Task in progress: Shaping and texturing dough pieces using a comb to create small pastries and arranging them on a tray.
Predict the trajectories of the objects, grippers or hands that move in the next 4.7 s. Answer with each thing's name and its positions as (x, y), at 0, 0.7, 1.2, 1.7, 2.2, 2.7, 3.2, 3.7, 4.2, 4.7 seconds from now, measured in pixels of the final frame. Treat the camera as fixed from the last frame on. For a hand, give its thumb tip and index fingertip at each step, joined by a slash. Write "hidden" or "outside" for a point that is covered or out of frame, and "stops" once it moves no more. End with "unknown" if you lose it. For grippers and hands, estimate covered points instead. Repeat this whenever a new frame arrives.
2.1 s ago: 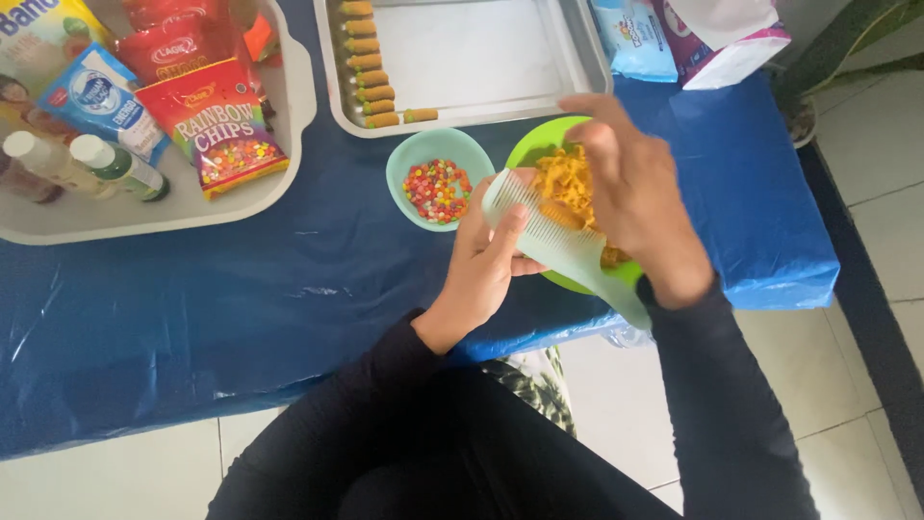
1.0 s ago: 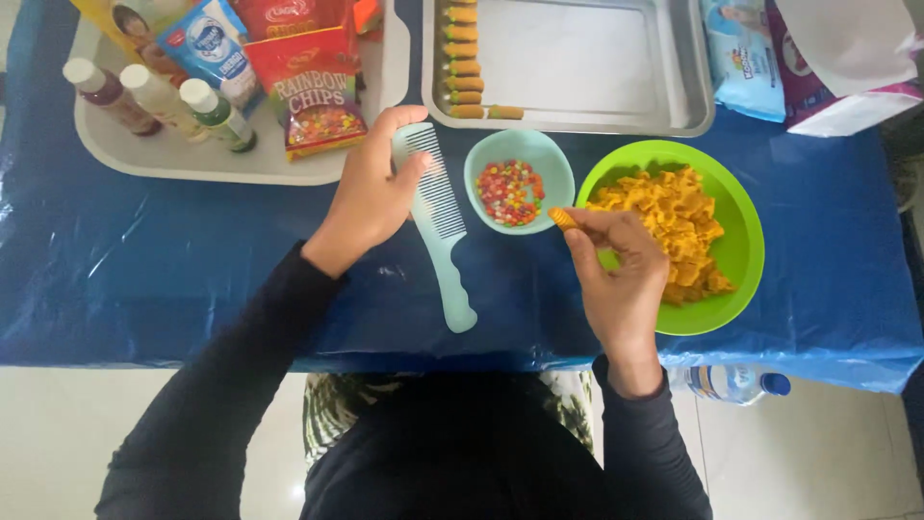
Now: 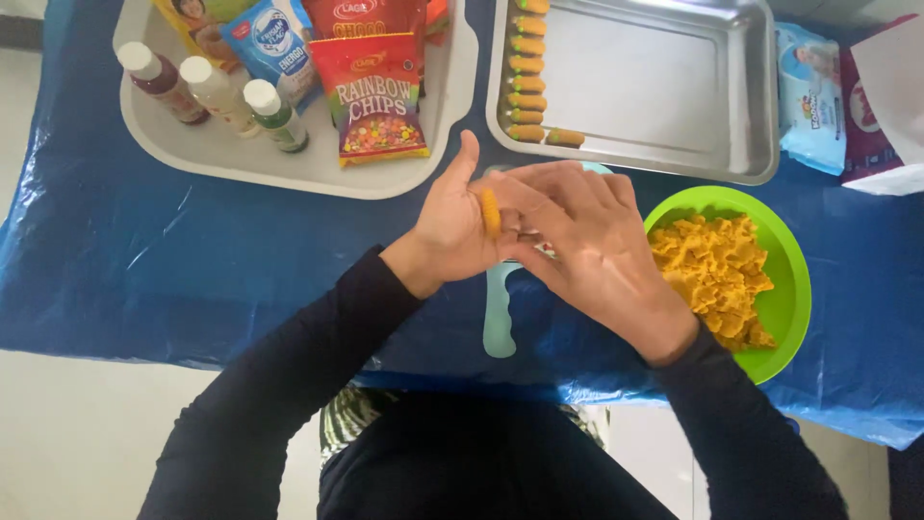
ridged orange dough piece: (491, 214) (478, 200) (466, 193) (461, 187) (444, 176) (483, 193) (478, 188) (510, 162) (556, 159) (547, 159)
left hand: (471, 127)/(580, 170) (457, 135)/(541, 159) (482, 157)/(534, 139) (464, 140)/(523, 129) (443, 130)/(497, 110) (486, 152)/(544, 147) (482, 147)/(539, 139) (515, 111)/(586, 92) (562, 113)/(639, 86) (544, 83)/(638, 93)
right hand: (501, 239)/(491, 185) (485, 188)/(478, 181) (621, 163)/(620, 166) (592, 215)/(582, 226) (623, 219)/(609, 231) (627, 231)/(608, 236) (631, 274)/(603, 261) (629, 215)/(629, 207) (577, 142)/(589, 134) (568, 151)/(565, 136)

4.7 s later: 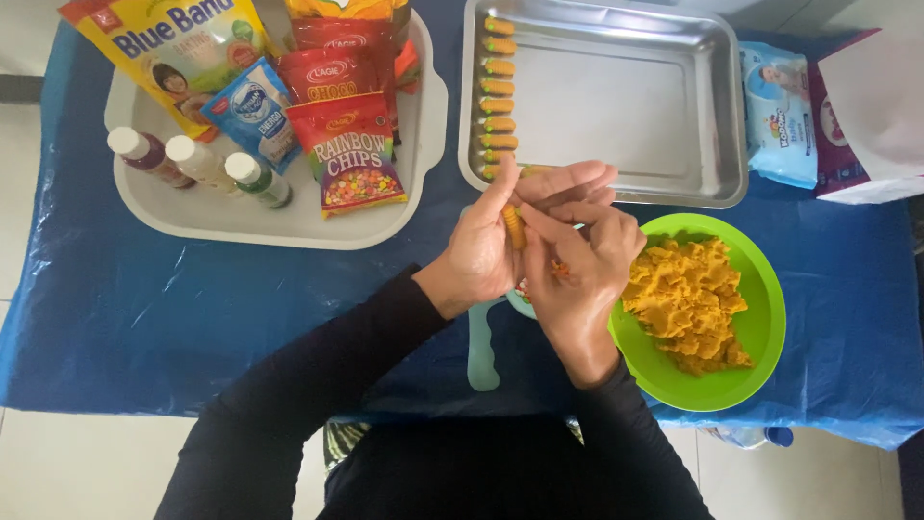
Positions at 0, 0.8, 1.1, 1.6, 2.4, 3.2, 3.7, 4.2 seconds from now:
ridged orange dough piece: (513, 225) (463, 233) (460, 245) (460, 250) (468, 257) (471, 269) (475, 274) (466, 268)
left hand: (504, 157)/(592, 162) (445, 166)/(524, 166) (446, 183)/(520, 183) (448, 191)/(523, 187) (460, 202)/(529, 195) (465, 212)/(528, 199) (468, 219)/(531, 202) (460, 217)/(512, 195)
right hand: (530, 220)/(525, 210) (609, 241)/(604, 238) (590, 269)/(581, 281) (583, 303)/(581, 307) (544, 348)/(542, 347) (488, 258)/(494, 262) (500, 262)/(507, 263) (491, 267)/(496, 266)

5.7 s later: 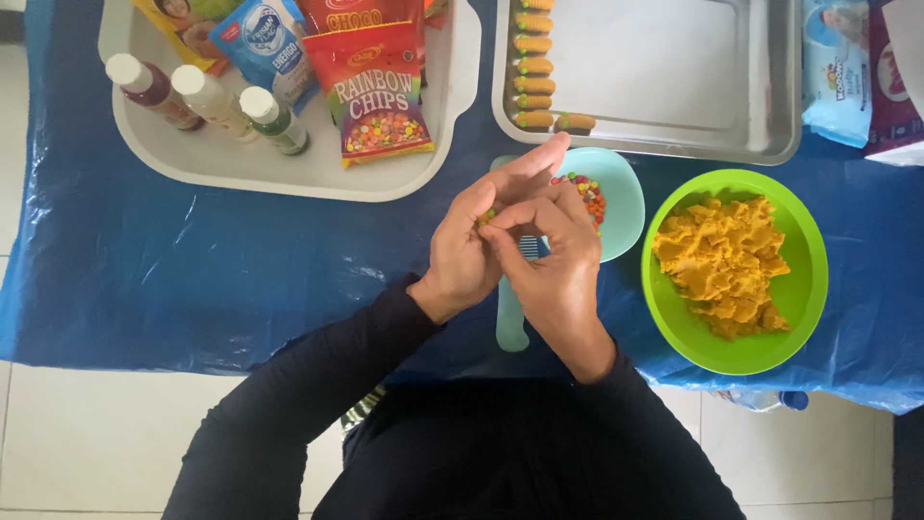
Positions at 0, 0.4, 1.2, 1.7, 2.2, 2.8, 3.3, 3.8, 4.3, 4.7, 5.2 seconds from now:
ridged orange dough piece: (488, 220) (478, 208) (522, 185) (527, 190) (548, 196) (549, 204) (603, 128) (577, 99) (573, 99) (571, 107) (568, 114)
left hand: (490, 179)/(548, 145) (467, 157)/(527, 111) (498, 167)/(540, 139) (507, 169)/(549, 148) (536, 211)/(554, 157) (540, 209)/(548, 175) (564, 226)/(556, 179) (577, 281)/(606, 277) stops
right hand: (483, 218)/(490, 217) (478, 229)/(506, 197) (552, 206)/(555, 184) (551, 207)/(556, 173) (553, 206)/(559, 189) (555, 215)/(558, 186) (611, 128)/(623, 117) (586, 101)/(590, 91) (585, 86)/(582, 88) (580, 98)/(580, 95) (583, 98)/(575, 99)

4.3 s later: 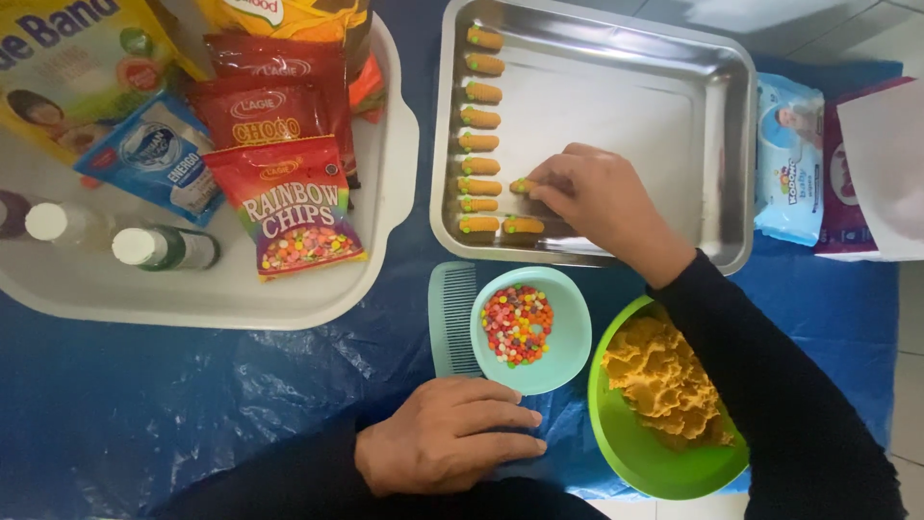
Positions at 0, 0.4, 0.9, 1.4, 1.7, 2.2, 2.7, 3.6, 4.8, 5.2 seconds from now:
left hand: (509, 452)/(538, 442) (512, 456)/(541, 442) (513, 453)/(543, 442) (511, 459)/(543, 444) (524, 468)/(550, 462) (598, 482)/(632, 507) (748, 444)/(795, 456) (705, 403)/(748, 412) (726, 310)/(763, 331) (765, 346)/(854, 407)
right hand: (535, 188)/(532, 187) (529, 200)/(530, 194) (533, 200)/(525, 196) (539, 193)/(523, 189) (701, 236)/(708, 198) (720, 394)/(752, 370) (691, 378)/(717, 373) (709, 388)/(724, 391) (868, 513)/(891, 468) outside/(836, 404)

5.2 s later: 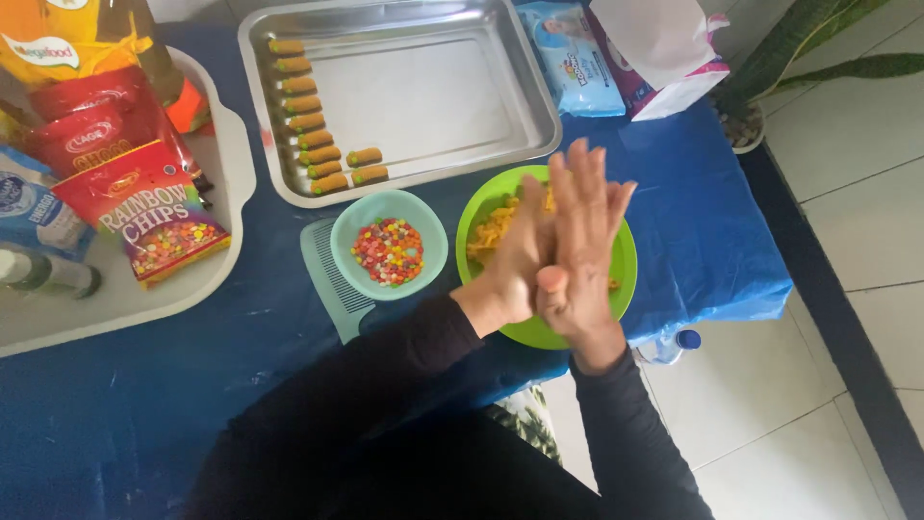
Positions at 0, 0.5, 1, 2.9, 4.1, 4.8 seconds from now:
smooth orange dough piece: hidden hidden hidden (522, 239) (582, 221) (583, 211)
left hand: (525, 160)/(627, 186) (507, 165)/(606, 168) (465, 145)/(554, 128) (453, 157)/(563, 159) (587, 219)/(594, 201) (578, 203)/(582, 184)
right hand: (550, 294)/(552, 160) (559, 272)/(559, 124) (490, 377)/(464, 213) (661, 229)/(643, 87) (630, 234)/(622, 228) (579, 258)/(583, 215)

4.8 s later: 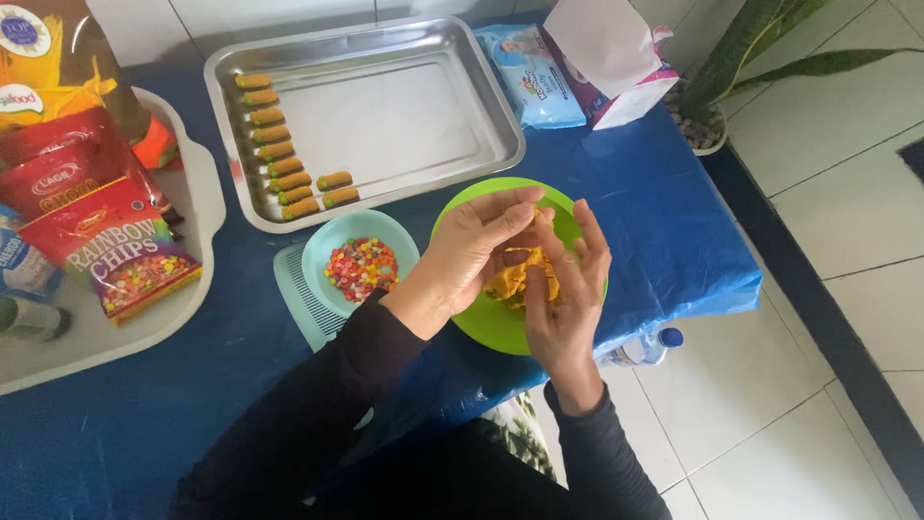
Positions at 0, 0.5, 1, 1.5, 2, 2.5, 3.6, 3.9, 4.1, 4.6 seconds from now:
smooth orange dough piece: (543, 218) (544, 223) (546, 228) (548, 233) (520, 241) (494, 249) hidden hidden hidden hidden
left hand: (536, 210)/(541, 192) (553, 227)/(552, 214) (553, 225)/(556, 212) (548, 226)/(554, 210) (557, 240)/(565, 222) (465, 182)/(546, 190) (517, 220)/(569, 225) (463, 203)/(550, 180) (438, 194)/(517, 182) (434, 181)/(559, 181)
right hand: (544, 263)/(542, 221) (601, 260)/(567, 244) (593, 265)/(557, 239) (585, 271)/(560, 244) (567, 265)/(569, 241) (527, 292)/(526, 235) (527, 327)/(516, 159) (473, 360)/(453, 202) (466, 402)/(433, 243) (461, 299)/(440, 156)

